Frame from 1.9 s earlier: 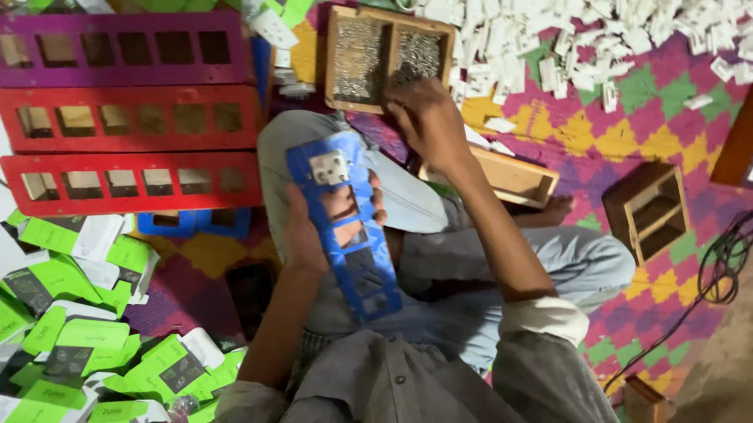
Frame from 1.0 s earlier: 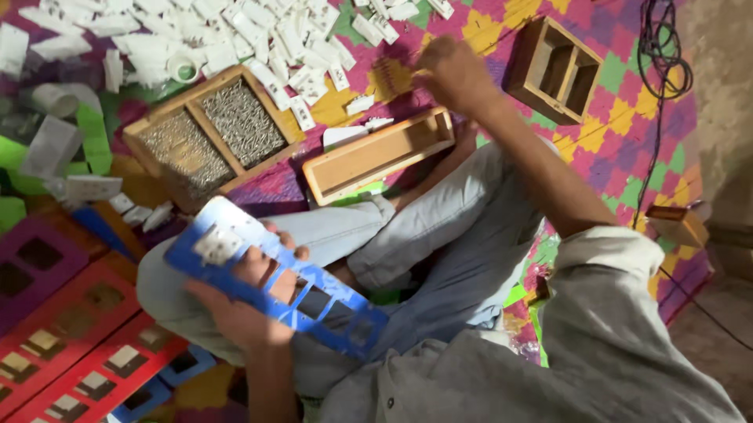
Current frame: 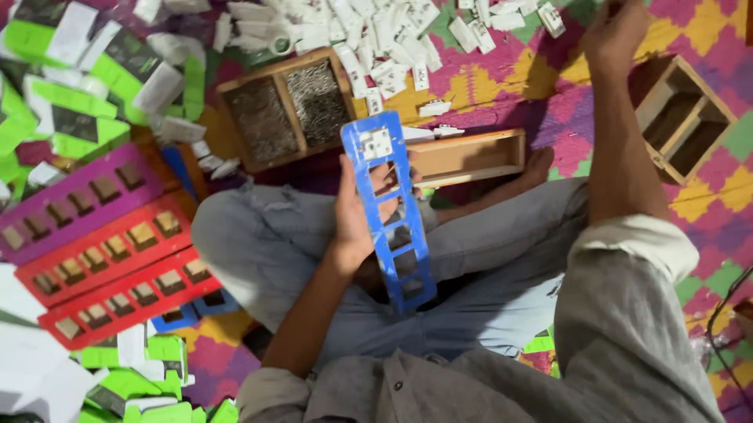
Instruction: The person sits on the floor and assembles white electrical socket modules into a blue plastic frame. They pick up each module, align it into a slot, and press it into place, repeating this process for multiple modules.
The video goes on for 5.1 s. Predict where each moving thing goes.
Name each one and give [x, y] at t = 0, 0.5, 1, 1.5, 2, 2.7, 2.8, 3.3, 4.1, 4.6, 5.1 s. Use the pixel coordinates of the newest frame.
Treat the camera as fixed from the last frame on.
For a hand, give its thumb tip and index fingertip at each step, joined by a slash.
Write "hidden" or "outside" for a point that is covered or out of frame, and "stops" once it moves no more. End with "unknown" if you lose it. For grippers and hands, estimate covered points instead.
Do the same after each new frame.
blue plastic frame with white socket: [389, 213] [401, 219] [406, 220] [407, 222] [400, 218] [396, 217] [396, 216] [396, 217] [400, 221] [434, 191] [434, 170]
left hand: [338, 157]/[401, 148] [358, 159]/[412, 148] [371, 158]/[416, 156] [374, 161]/[418, 152] [359, 156]/[407, 146] [351, 156]/[401, 140] [351, 156]/[400, 141] [348, 154]/[401, 140] [333, 155]/[372, 132] [370, 174]/[345, 130] [390, 179]/[391, 165]
right hand: outside [467, 142]/[467, 135] [429, 155]/[427, 145] [429, 156]/[427, 147] [417, 172]/[424, 158] [408, 184]/[416, 163] [411, 186]/[415, 150] [408, 185]/[412, 156] [404, 219]/[401, 161] [444, 187]/[423, 143] [459, 127]/[462, 103]

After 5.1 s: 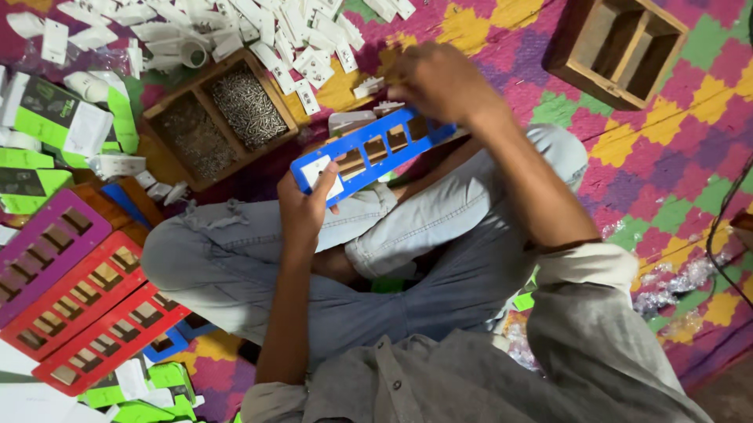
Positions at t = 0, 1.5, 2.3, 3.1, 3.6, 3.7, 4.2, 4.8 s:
blue plastic frame with white socket: [376, 148] [376, 138] [381, 113] [391, 137] [391, 133] [393, 132] [368, 187] [371, 175]
narrow white switch module: hidden hidden [375, 133] [357, 158] [350, 154] [354, 145] [352, 185] [344, 183]
black smartphone: [251, 351] [251, 351] [251, 351] [251, 351] [251, 351] [251, 351] [251, 351] [270, 329]
left hand: [333, 166]/[333, 152] [305, 141]/[324, 147] [284, 138]/[308, 137] [325, 146]/[335, 149] [355, 158]/[337, 136] [355, 155]/[335, 132] [322, 224]/[278, 212] [302, 320]/[258, 348]
right hand: [394, 98]/[392, 73] outside [384, 140]/[376, 126] [362, 152]/[360, 138] [352, 148]/[361, 132] [355, 167]/[354, 122] [377, 196]/[349, 165] [370, 194]/[341, 165]

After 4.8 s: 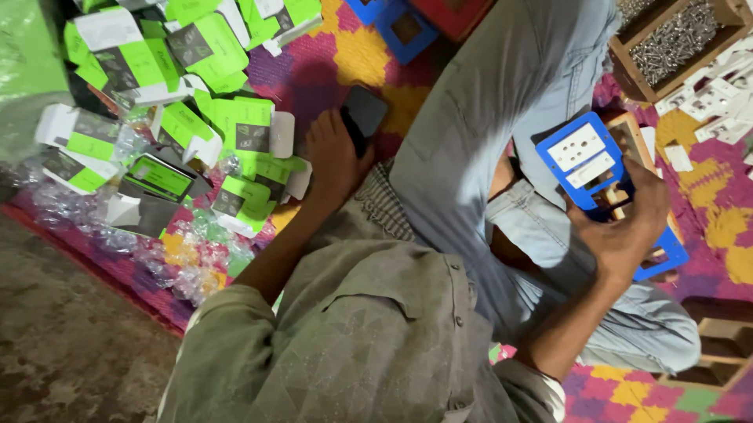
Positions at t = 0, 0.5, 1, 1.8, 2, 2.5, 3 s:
blue plastic frame with white socket: [612, 197] [613, 198] [613, 197] [614, 198] [614, 200] [638, 205] [642, 215]
narrow white switch module: [591, 170] [590, 171] [589, 169] [586, 170] [584, 171] [607, 175] [622, 174]
left hand: [373, 149]/[336, 109] [372, 146]/[338, 111] [371, 144]/[336, 108] [369, 151]/[331, 110] [358, 131]/[323, 88] [585, 184]/[622, 116] [612, 180]/[645, 124]
right hand: [574, 197]/[626, 167] [574, 197]/[626, 167] [571, 198]/[624, 167] [573, 197]/[622, 169] [572, 195]/[620, 169] [577, 207]/[648, 173] [585, 211]/[669, 179]

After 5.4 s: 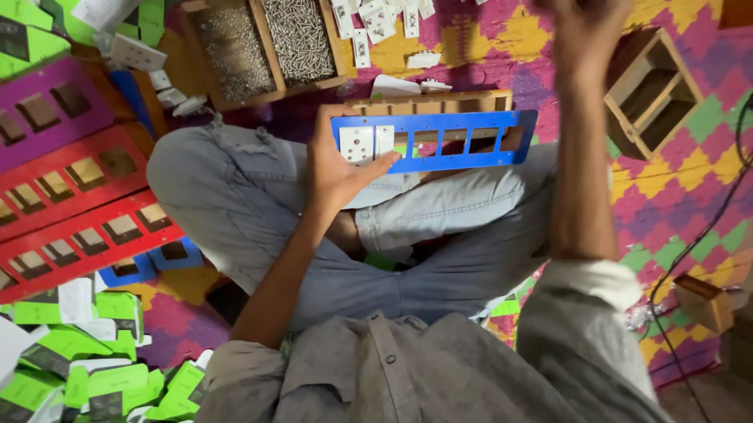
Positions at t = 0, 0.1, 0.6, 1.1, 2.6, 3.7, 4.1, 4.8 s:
blue plastic frame with white socket: [433, 141] [430, 143] [433, 143] [428, 149] outside [290, 40] [318, 52] [333, 57]
narrow white switch module: [385, 141] [387, 142] [391, 144] [392, 149] [299, 113] [316, 112] [337, 115] [346, 118]
left hand: [396, 154]/[354, 117] [398, 153]/[355, 116] [405, 153]/[362, 118] [403, 156]/[365, 126] [279, 127]/[292, 91] [273, 110]/[319, 91] [295, 108]/[347, 94] [304, 113]/[353, 101]
right hand: [531, 13]/[528, 19] [488, 64]/[484, 71] [405, 140]/[403, 129] [400, 142]/[410, 122] [609, 52]/[611, 51] [533, 23]/[528, 28] [402, 115]/[405, 99] [371, 125]/[371, 111]

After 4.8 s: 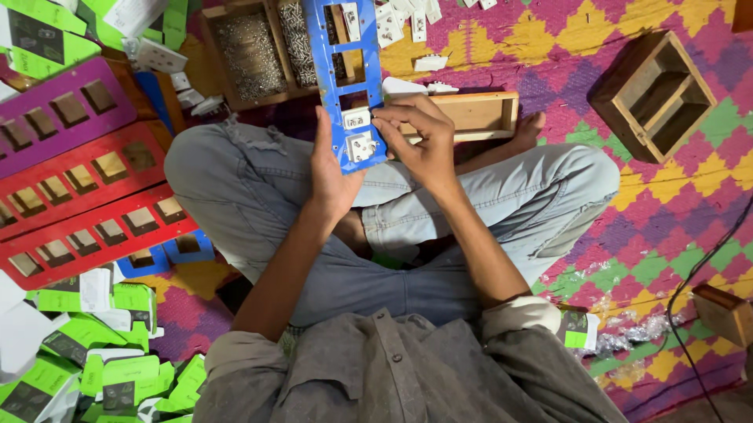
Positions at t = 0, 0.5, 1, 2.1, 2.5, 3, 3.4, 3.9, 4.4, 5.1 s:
blue plastic frame with white socket: [344, 59] [343, 58] [341, 61] [341, 62] [340, 61] [339, 61] [338, 61] [334, 61] stops
right hand: [379, 124]/[379, 110] [378, 124]/[382, 111] [377, 123]/[378, 110] [378, 123]/[379, 110] [377, 122]/[380, 110] [376, 123]/[381, 111] [375, 121]/[380, 111] [369, 133]/[373, 113] [374, 137]/[372, 120] [374, 143]/[378, 120]

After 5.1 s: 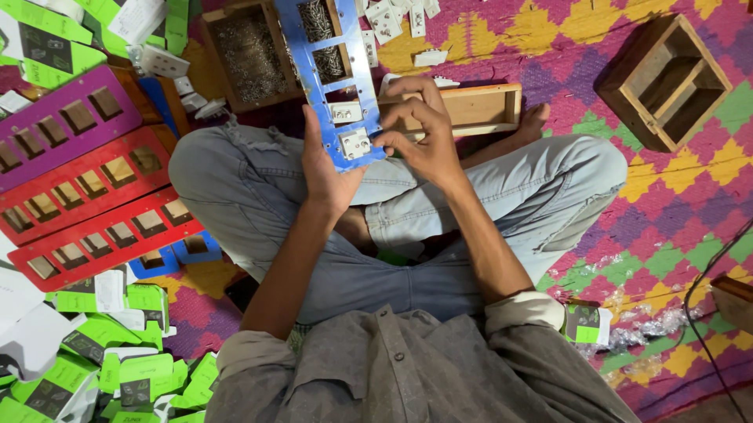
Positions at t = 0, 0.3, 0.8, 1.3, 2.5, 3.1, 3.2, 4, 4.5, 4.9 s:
blue plastic frame with white socket: [327, 56] [326, 55] [325, 55] [368, 33] [355, 60] [365, 63] [366, 64] [375, 64] [383, 64] [391, 69]
narrow white switch module: [346, 113] [345, 112] [344, 111] [367, 118] [369, 137] [375, 142] [375, 142] [378, 143] stops
left hand: [300, 110]/[352, 96] [301, 109]/[352, 95] [302, 112]/[348, 97] [365, 133]/[331, 98] [378, 138]/[373, 118] [386, 144]/[380, 121] [387, 144]/[380, 121] [387, 144]/[381, 117] [389, 147]/[382, 120] [391, 148]/[386, 121]
right hand: [373, 139]/[375, 117] [375, 136]/[373, 116] [375, 135]/[377, 118] [374, 143]/[374, 100] [570, 91]/[575, 86] [429, 131]/[423, 125] [412, 138]/[407, 132] [402, 145]/[401, 135] stops

